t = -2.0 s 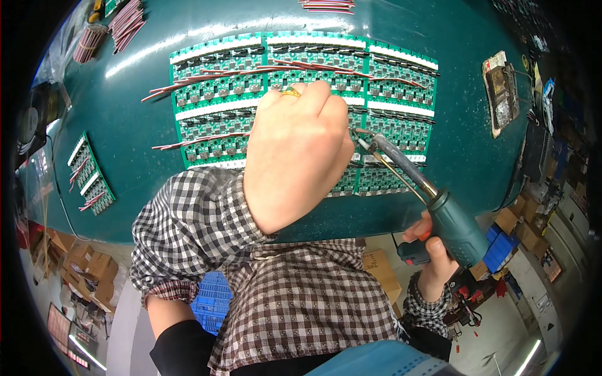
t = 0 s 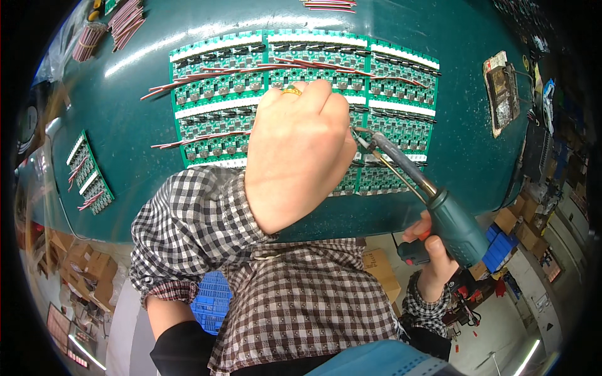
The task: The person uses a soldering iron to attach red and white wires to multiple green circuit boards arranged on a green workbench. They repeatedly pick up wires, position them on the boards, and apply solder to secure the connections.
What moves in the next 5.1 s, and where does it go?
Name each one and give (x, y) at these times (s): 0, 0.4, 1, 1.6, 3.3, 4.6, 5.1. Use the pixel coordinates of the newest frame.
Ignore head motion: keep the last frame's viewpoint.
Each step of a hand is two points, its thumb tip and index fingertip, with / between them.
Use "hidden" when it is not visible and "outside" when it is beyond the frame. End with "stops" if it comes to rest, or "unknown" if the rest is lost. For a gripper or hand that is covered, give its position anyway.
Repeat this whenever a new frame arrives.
green soldering gun: (446, 211) (450, 213) (540, 269) (512, 209) (442, 212) (518, 199) (475, 225)
right hand: (428, 243)/(427, 210) (432, 244)/(431, 211) (525, 278)/(525, 245) (504, 216)/(505, 202) (427, 240)/(420, 217) (506, 195)/(507, 185) (471, 249)/(450, 223)

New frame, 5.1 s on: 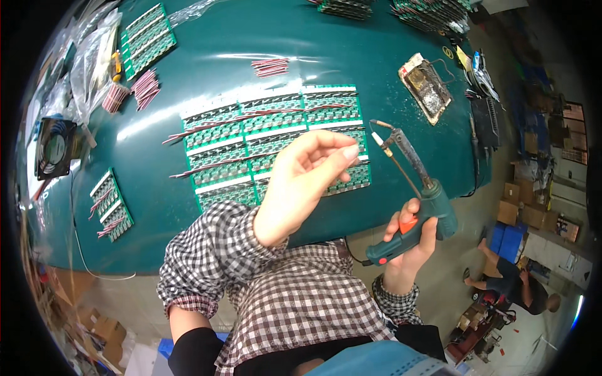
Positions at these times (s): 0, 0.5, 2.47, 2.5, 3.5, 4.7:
green soldering gun: (434, 197) (414, 192) (491, 150) (492, 151) (491, 179) (474, 155)
left hand: (351, 152)/(352, 144) (336, 133)/(344, 137) (279, 137)/(278, 129) (280, 138)/(278, 129) (281, 139)/(279, 129) (291, 142)/(288, 132)
right hand: (439, 219)/(412, 205) (421, 211)/(392, 203) (486, 154)/(480, 151) (483, 155)/(479, 151) (485, 183)/(477, 181) (466, 167)/(478, 156)

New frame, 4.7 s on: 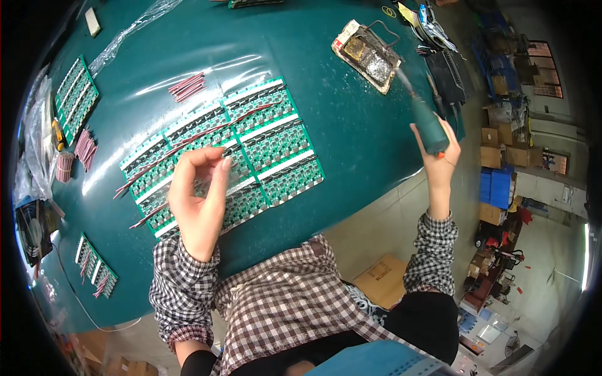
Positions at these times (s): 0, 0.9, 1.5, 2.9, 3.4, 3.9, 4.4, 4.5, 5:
green soldering gun: (424, 118) (392, 169) (389, 167) (441, 158) (493, 179) (436, 158) (371, 211) (366, 213) (360, 223)
left hand: (223, 162)/(218, 154) (280, 151)/(288, 147) (281, 143)/(296, 145) (219, 178)/(216, 171) (224, 175)/(222, 173) (233, 172)/(229, 170) (236, 173)/(234, 170) stops
right hand: (418, 132)/(429, 118) (400, 188)/(372, 181) (397, 180)/(374, 174) (444, 168)/(426, 165) (478, 196)/(471, 170) (428, 172)/(418, 158) (350, 240)/(354, 208) (343, 243)/(352, 210) (332, 251)/(342, 232)

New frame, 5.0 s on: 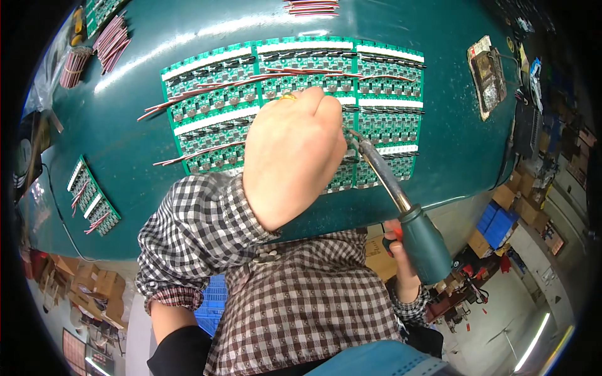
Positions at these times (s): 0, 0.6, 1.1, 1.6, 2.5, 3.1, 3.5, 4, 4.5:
green soldering gun: (418, 227) (417, 226) (420, 227) (420, 227) (442, 210) (432, 219) (450, 208) (464, 210) (461, 209)
red and white wire: hidden hidden hidden hidden (323, 129) (315, 131) (323, 135) (329, 142) (327, 139)
left hand: (328, 128)/(329, 125) (329, 129)/(331, 126) (330, 129)/(332, 125) (328, 128)/(331, 124) (319, 130)/(321, 126) (311, 129)/(314, 128) (303, 162)/(333, 139) (310, 178)/(344, 142) (306, 171)/(344, 138)
right hand: (381, 244)/(396, 227) (382, 243)/(398, 225) (383, 243)/(399, 225) (384, 244)/(404, 221) (430, 231)/(419, 207) (414, 240)/(409, 211) (435, 231)/(428, 202) (450, 233)/(441, 204) (447, 233)/(438, 203)

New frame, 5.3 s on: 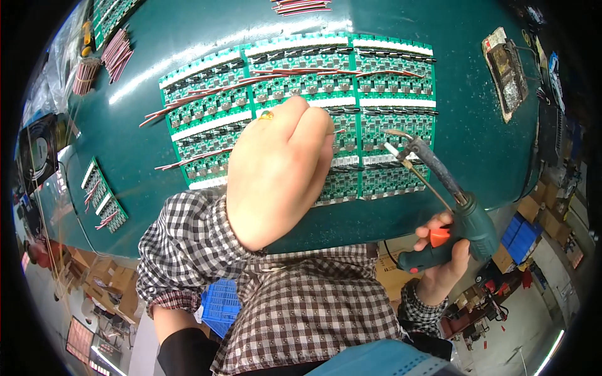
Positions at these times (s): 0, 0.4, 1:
green soldering gun: (469, 213) (467, 207) (470, 199)
right hand: (466, 245)/(442, 210) (461, 235)/(443, 205) (475, 215)/(445, 207)

